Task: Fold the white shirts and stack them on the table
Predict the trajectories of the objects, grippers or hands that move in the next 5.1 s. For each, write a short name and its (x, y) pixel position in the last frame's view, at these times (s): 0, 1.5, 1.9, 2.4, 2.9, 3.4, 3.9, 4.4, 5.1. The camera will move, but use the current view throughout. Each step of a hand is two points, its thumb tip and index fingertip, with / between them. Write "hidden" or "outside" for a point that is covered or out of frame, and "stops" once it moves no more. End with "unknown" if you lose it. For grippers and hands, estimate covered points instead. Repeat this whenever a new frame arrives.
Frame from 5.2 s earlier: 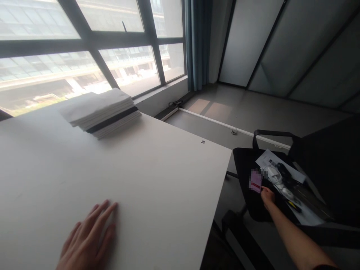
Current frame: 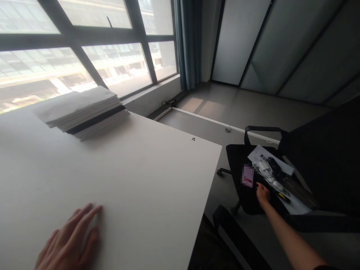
stack of folded shirts: (90, 118) (90, 118) (90, 118) (89, 118) (74, 129) outside outside stops
white shirt: (78, 103) (78, 103) (78, 103) (79, 107) (62, 115) outside outside stops
left hand: (94, 229)/(97, 204) (98, 230)/(107, 208) (59, 214)/(62, 197) (77, 143)/(64, 139) (61, 156)/(64, 147) outside unknown
right hand: (260, 183)/(255, 181) (93, 175)/(87, 178) (112, 130)/(111, 132) unknown

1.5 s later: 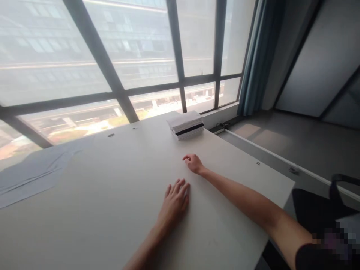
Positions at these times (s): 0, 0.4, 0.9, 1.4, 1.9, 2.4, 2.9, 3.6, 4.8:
stack of folded shirts: (187, 127) (187, 127) (187, 126) (180, 131) (140, 162) (112, 193) stops
white shirt: (184, 119) (184, 119) (185, 120) (179, 123) (140, 150) (119, 169) stops
left hand: (185, 196)/(190, 185) (173, 174)/(174, 166) (178, 139)/(173, 135) (172, 144)/(173, 140) (130, 184)/(133, 175) (88, 223)/(78, 211) (88, 218)/(79, 211) (78, 221)/(92, 219) (80, 220)/(92, 217)
right hand: (185, 161)/(183, 161) (198, 136)/(195, 137) unknown

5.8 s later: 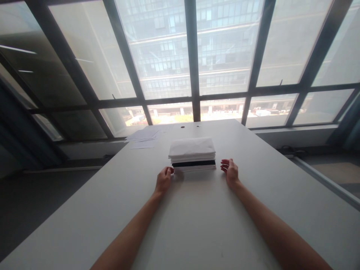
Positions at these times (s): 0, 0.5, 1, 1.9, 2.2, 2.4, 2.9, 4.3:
white shirt: (192, 147) (192, 147) (193, 147) (148, 146) (131, 180) (135, 178) (115, 187) (77, 233)
left hand: (171, 168)/(174, 172) (172, 168)/(175, 171) (176, 160)/(175, 154) (127, 141)/(128, 146) (103, 185)/(96, 184) (122, 178)/(115, 175) (62, 200)/(60, 203) (118, 181)/(121, 180)
right hand: (231, 157)/(223, 161) (230, 157)/(222, 161) (229, 157)/(222, 161) (228, 158)/(223, 162) (228, 159)/(223, 162) (227, 160)/(223, 163) (226, 161)/(223, 163) (225, 162)/(222, 164)

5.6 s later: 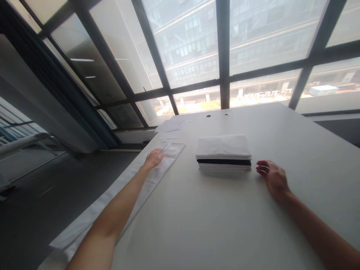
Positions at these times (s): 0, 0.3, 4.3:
white shirt: hidden (128, 194) (118, 231)
white shirt: (223, 146) (223, 146) (135, 181)
right hand: (266, 162)/(260, 163) (265, 162)/(260, 163) (280, 159)/(261, 165)

